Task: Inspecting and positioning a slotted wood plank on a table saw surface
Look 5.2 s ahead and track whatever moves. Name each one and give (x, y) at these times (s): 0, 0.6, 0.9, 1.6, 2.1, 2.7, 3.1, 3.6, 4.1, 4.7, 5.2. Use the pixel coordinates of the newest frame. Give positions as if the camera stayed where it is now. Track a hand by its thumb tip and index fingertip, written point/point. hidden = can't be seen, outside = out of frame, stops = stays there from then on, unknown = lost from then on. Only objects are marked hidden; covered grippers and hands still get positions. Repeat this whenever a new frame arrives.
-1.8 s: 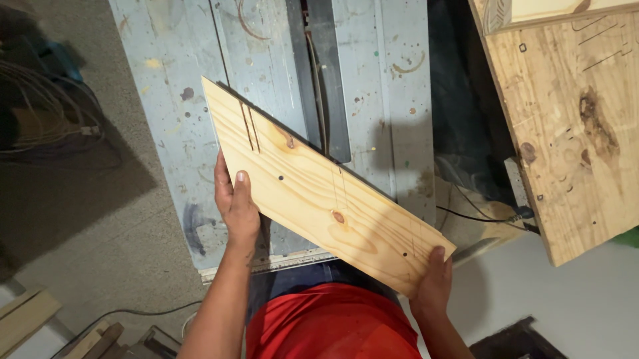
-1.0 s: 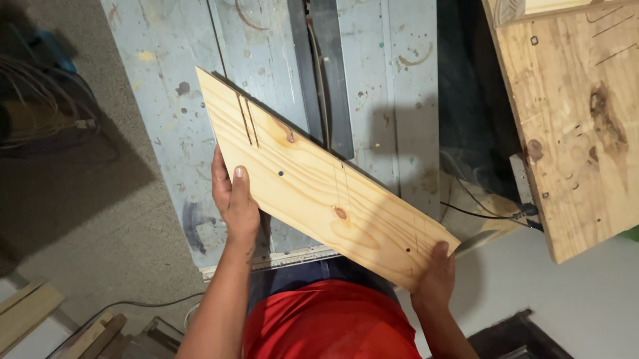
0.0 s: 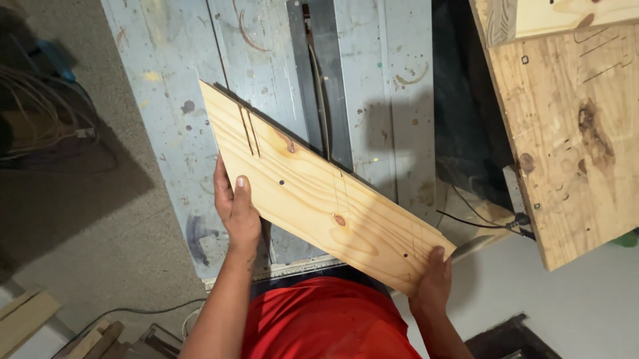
slotted pine plank with angled end: (321, 199) (321, 196) (320, 192) (317, 186) (316, 181) (315, 178) (314, 175) (313, 172) (311, 169) (311, 168) (312, 176)
left hand: (241, 181)/(221, 156) (239, 179)/(220, 154) (239, 172)/(219, 148) (237, 164)/(216, 141) (236, 159)/(214, 136) (242, 171)/(222, 145) (248, 171)/(228, 146) (250, 169)/(231, 142) (255, 168)/(231, 138) (258, 167)/(233, 138) (259, 178)/(235, 152)
right hand: (444, 247)/(435, 243) (443, 243)/(434, 240) (442, 241)/(432, 240) (442, 236)/(439, 229) (440, 228)/(441, 218) (405, 235)/(440, 215) (406, 232)/(445, 215) (405, 227)/(443, 211) (405, 226)/(442, 212) (403, 226)/(439, 212) (405, 236)/(440, 217)

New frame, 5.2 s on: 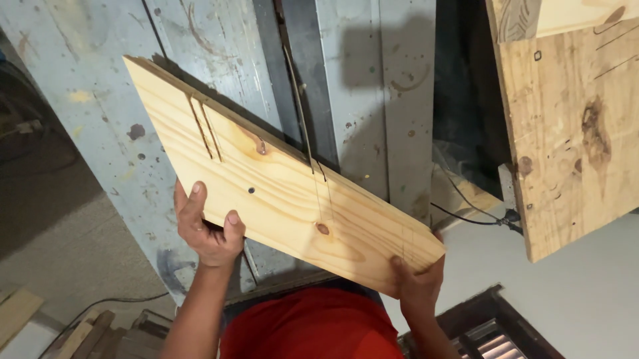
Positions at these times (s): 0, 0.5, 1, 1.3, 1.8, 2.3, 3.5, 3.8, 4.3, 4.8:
slotted pine plank with angled end: (295, 202) (296, 204) (296, 208) (297, 215) (299, 220) (302, 220) (299, 222) (299, 218) (297, 213) (296, 208)
left hand: (232, 216)/(201, 189) (230, 215)/(203, 188) (233, 215)/(205, 192) (235, 223)/(208, 200) (239, 229)/(211, 207) (242, 232)/(212, 210) (215, 225)/(203, 201) (216, 218)/(203, 196) (213, 214)/(201, 191) (211, 209)/(199, 186)
right hand: (396, 260)/(433, 233) (397, 258)/(437, 235) (396, 261)/(434, 238) (396, 268)/(435, 241) (396, 273)/(434, 248) (395, 275)/(433, 251) (391, 280)/(421, 257) (391, 276)/(423, 254) (392, 269)/(423, 249) (391, 266)/(425, 245)

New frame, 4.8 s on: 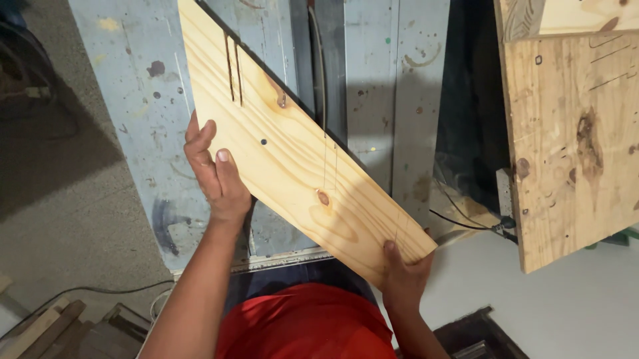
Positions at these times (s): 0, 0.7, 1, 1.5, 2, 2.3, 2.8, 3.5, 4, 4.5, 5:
slotted pine plank with angled end: (303, 170) (301, 164) (301, 161) (301, 158) (301, 157) stops
left hand: (220, 153)/(212, 128) (219, 146)/(211, 123) (218, 143)/(210, 120) (218, 139)/(208, 115) (223, 140)/(208, 114) (221, 142)/(202, 110) (234, 145)/(195, 117) (243, 152)/(192, 117) (247, 157)/(190, 119) (239, 153)/(189, 118) (240, 155)/(191, 124)
right hand: (390, 243)/(424, 230) (389, 237)/(424, 225) (389, 233)/(424, 221) (389, 232)/(423, 220) (392, 231)/(426, 219) (391, 229)/(426, 218) (391, 225)/(428, 216) (393, 224)/(428, 211) (394, 221)/(430, 209) (393, 219)/(430, 207) (392, 224)/(426, 213)

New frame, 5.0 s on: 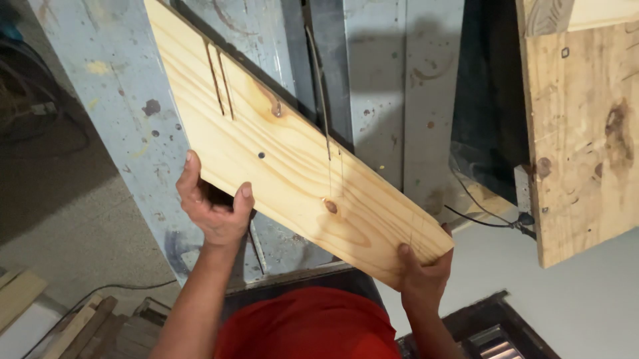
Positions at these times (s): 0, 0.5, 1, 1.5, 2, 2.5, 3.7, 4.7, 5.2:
slotted pine plank with angled end: (306, 177) (308, 190) (315, 236) (308, 340) (302, 342) (273, 335) (333, 300) (327, 323) (365, 316)
left hand: (244, 187)/(192, 161) (248, 202)/(198, 176) (263, 251)/(222, 232) outside/(199, 296) (225, 353)/(219, 310) outside/(202, 353) (304, 350)/(311, 317) outside/(299, 332) outside/(323, 323)
right hand: (404, 244)/(439, 227) (404, 256)/(440, 236) (408, 300)/(406, 271) outside/(451, 356) outside (406, 342)/(404, 317) outside/(395, 347) outside/(349, 312) (366, 356)/(369, 310)

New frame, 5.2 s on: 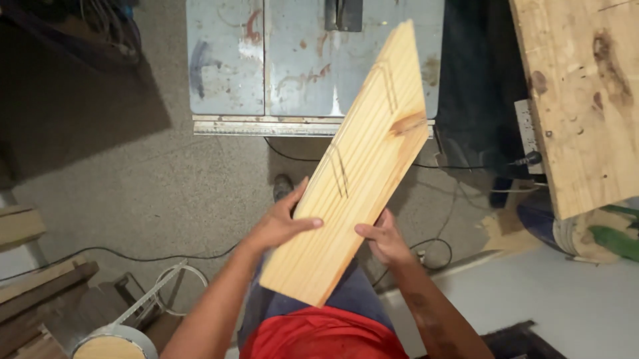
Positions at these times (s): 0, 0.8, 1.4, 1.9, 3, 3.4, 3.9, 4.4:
slotted pine plank with angled end: (351, 176) (353, 133) (355, 74) (358, 72) (360, 85) (361, 83) stops
left hand: (324, 228)/(307, 182) (252, 176)/(255, 179) (255, 133)/(257, 137) (257, 136)/(258, 141) (253, 147)/(255, 153) (253, 147)/(255, 151) (254, 143)/(255, 150) (253, 142)/(256, 145)
right hand: (346, 229)/(357, 199) (431, 143)/(433, 155) (423, 29)/(432, 17) (423, 12)/(434, 5) (429, 30)/(450, 14) (429, 26)/(449, 9) (429, 22)/(448, 3) (429, 19)/(447, 1)

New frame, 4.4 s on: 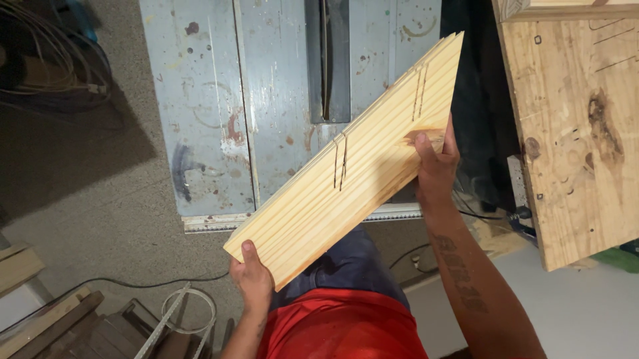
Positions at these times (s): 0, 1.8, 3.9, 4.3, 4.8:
right hand: (420, 135)/(439, 105) (434, 146)/(450, 122) (512, 102)/(525, 76) (439, 73)/(441, 69) (456, 88)/(462, 69)

